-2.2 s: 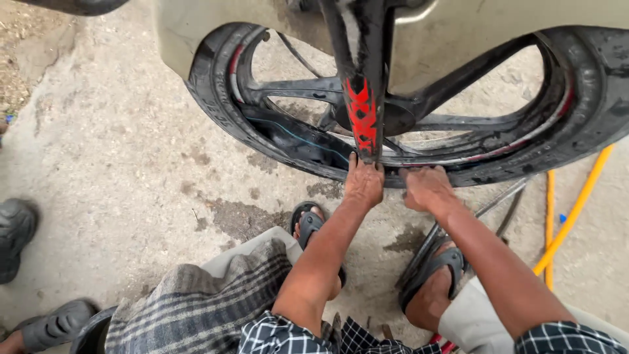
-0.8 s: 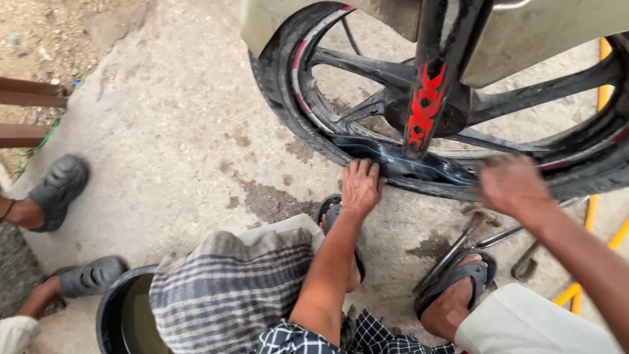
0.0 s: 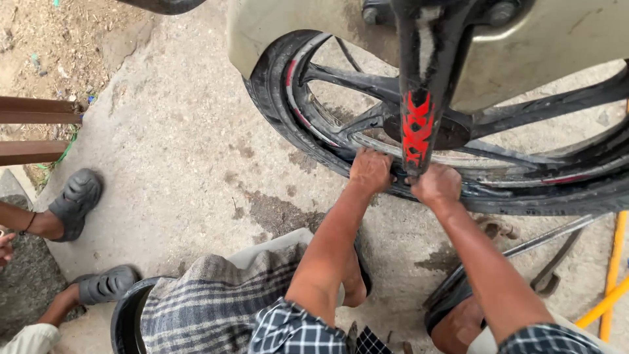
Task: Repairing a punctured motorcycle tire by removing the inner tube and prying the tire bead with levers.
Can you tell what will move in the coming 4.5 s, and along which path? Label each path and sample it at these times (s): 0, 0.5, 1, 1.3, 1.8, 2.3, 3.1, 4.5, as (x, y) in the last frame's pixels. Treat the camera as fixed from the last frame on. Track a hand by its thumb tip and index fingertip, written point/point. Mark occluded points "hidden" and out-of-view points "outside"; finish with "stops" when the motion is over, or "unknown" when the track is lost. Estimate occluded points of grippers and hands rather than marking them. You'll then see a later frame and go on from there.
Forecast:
motorcycle front wheel with black tire: (437, 126) (444, 126) (442, 130) (443, 128) (444, 139) (446, 139) (448, 129) (442, 119)
left hand: (394, 181)/(388, 162) (395, 175)/(392, 162) (366, 174)/(367, 158) (366, 179)/(362, 162) (361, 175)/(355, 161) (350, 171)/(344, 166) (405, 198)/(400, 172) (422, 204)/(420, 186)
right hand: (408, 184)/(426, 177) (414, 181)/(426, 183) (401, 192)/(389, 161) (403, 194)/(384, 161) (396, 197)/(387, 167) (403, 196)/(386, 168) (449, 199)/(436, 185) (470, 207)/(473, 199)

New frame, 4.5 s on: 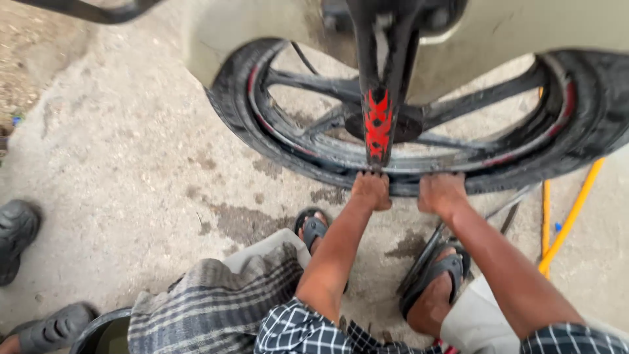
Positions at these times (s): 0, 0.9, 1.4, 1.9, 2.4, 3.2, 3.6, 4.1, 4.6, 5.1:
motorcycle front wheel with black tire: (395, 116) (382, 114) (433, 110) stops
shiny steel tire lever: (503, 206) (503, 206) (503, 206) (503, 206) (503, 206) (503, 206) (500, 200) (602, 217) outside (587, 226)
left hand: (386, 198)/(382, 181) (330, 172)/(326, 159) (485, 239)/(462, 192) outside outside/(241, 340) (283, 286)/(231, 256) (277, 249)/(237, 218) (321, 315)/(176, 292) outside/(307, 341) (564, 152)/(562, 133)
right hand: (429, 196)/(431, 188) (435, 211)/(427, 195) outside/(532, 302) outside outside/(377, 335) (531, 217)/(528, 216) (466, 219)/(487, 216) (575, 206)/(582, 196) outside (551, 227)/(536, 219)

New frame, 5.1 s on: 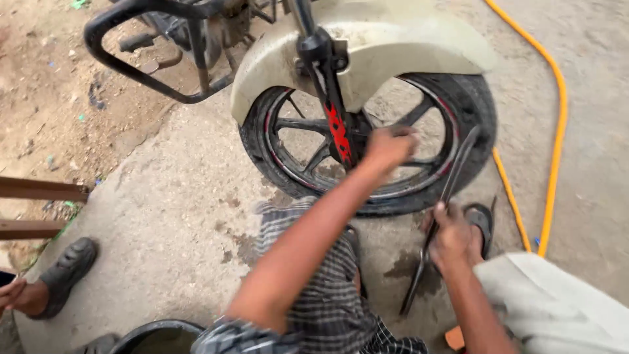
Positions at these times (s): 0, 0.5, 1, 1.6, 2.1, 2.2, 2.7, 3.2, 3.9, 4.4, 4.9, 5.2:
motorcycle front wheel with black tire: (359, 138) (356, 144) (358, 152) (349, 149) (354, 143) (352, 139) (351, 135) (351, 133) (352, 137) (348, 139) (337, 143) (347, 142)
shiny steel tire lever: (451, 184) (416, 173) (426, 172) (521, 139) (510, 97) (504, 86) (431, 152) (405, 157) (430, 168) (498, 137) (502, 118) (482, 95)
left hand: (417, 139)/(419, 134) (438, 126)/(435, 121) (452, 137)/(437, 126) (457, 135)/(434, 119) (438, 108)/(426, 99) (425, 98)/(416, 87) (424, 86)/(413, 76) (423, 83)/(410, 77) (423, 84)/(407, 76) (423, 88)/(406, 77) (443, 122)/(426, 107) (417, 95)/(409, 86)
right hand: (444, 198)/(438, 198) (414, 187)/(409, 193) (422, 192)/(413, 198) (513, 158)/(522, 162) (512, 131)/(528, 135) (502, 125)/(516, 128) (430, 184)/(429, 194) (402, 179)/(398, 184) (431, 188)/(421, 196) (494, 155)/(501, 161) (491, 144)/(505, 151) (487, 136)/(512, 149)

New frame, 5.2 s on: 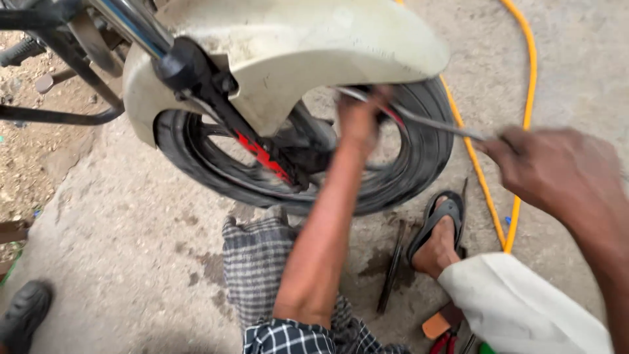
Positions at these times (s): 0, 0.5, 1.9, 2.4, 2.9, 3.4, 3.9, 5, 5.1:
motorcycle front wheel with black tire: (305, 149) (307, 153) (313, 158) (314, 159) (317, 161) (321, 159) (326, 153) (313, 155) (315, 155)
shiny steel tire lever: (482, 138) (398, 188) (419, 223) (387, 202) (427, 219) (463, 199) (380, 219) (461, 211) (474, 203)
left hand: (385, 90)/(372, 74) (361, 81)/(348, 69) (356, 83)/(344, 73) (365, 84)/(355, 76) (359, 88)/(351, 79) (364, 90)/(359, 77) (420, 141)/(405, 134) (427, 177)/(400, 154) (427, 180)/(399, 153)
right hand: (482, 153)/(515, 166) (393, 196)/(391, 202) (415, 233)/(417, 240) (377, 201)/(374, 209) (435, 196)/(424, 223) (464, 206)/(461, 202) (373, 217)/(364, 222) (458, 214)/(477, 228) (464, 204)/(479, 210)

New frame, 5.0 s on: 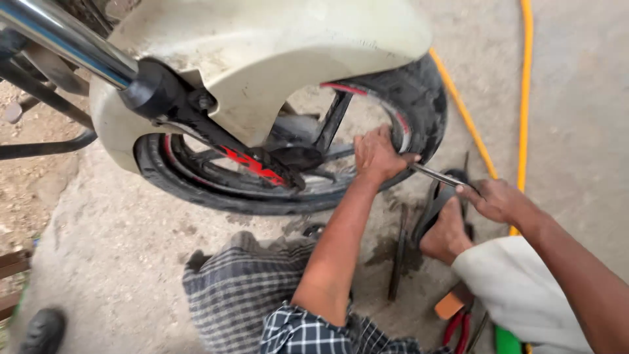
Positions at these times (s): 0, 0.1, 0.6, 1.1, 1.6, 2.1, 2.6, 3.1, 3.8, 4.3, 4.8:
motorcycle front wheel with black tire: (295, 148) (297, 146) (286, 144) (290, 145) (307, 144) (299, 146) (296, 147) (309, 157) (300, 151) (282, 148) (279, 148)
shiny steel tire lever: (462, 185) (476, 175) (490, 175) (420, 163) (399, 178) (462, 175) (406, 204) (385, 199) (464, 190) (472, 154) (480, 134)
left hand: (420, 156)/(389, 134) (420, 158)/(388, 132) (425, 140)/(386, 114) (364, 59)/(350, 50) (421, 116)/(390, 76) (435, 122)/(413, 91) (421, 117)/(403, 93) (435, 165)/(415, 122) (431, 151)/(384, 114) (378, 95)/(356, 88) (341, 69)/(332, 70)
right hand: (459, 190)/(482, 201) (465, 178)/(482, 182) (472, 177)/(488, 173) (425, 188)/(430, 198) (395, 187)/(387, 198) (491, 203)/(481, 202) (405, 216)/(401, 223) (378, 202)/(364, 217) (464, 196)/(464, 192) (467, 166)/(487, 171) (492, 152)/(494, 149)

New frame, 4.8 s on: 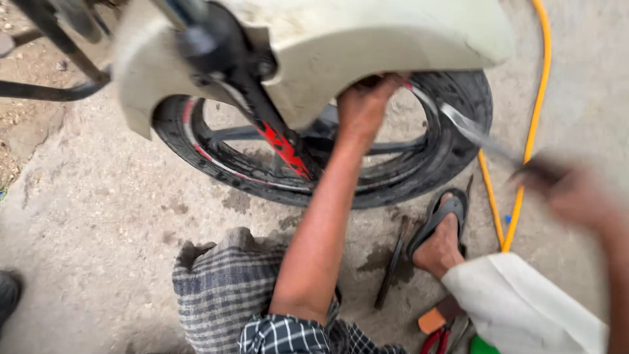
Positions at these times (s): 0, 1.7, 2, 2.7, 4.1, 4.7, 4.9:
motorcycle front wheel with black tire: (322, 140) (326, 135) (320, 137) (329, 135) (322, 138) (338, 134) (335, 124)
shiny steel tire lever: (511, 160) (528, 174) (459, 207) (399, 209) (473, 210) (494, 232) (543, 238)
left hand: (406, 71)/(395, 70) (466, 127)/(451, 115) (413, 115)/(420, 109) (446, 145)/(434, 107) (452, 161)/(410, 117) (466, 150)/(423, 105) (462, 135)/(425, 94)
right hand: (521, 180)/(522, 177) (541, 182)/(549, 199) (474, 219)/(468, 220) (386, 225)/(383, 225) (471, 216)/(473, 232) (494, 238)/(505, 240) (548, 264)/(548, 248)

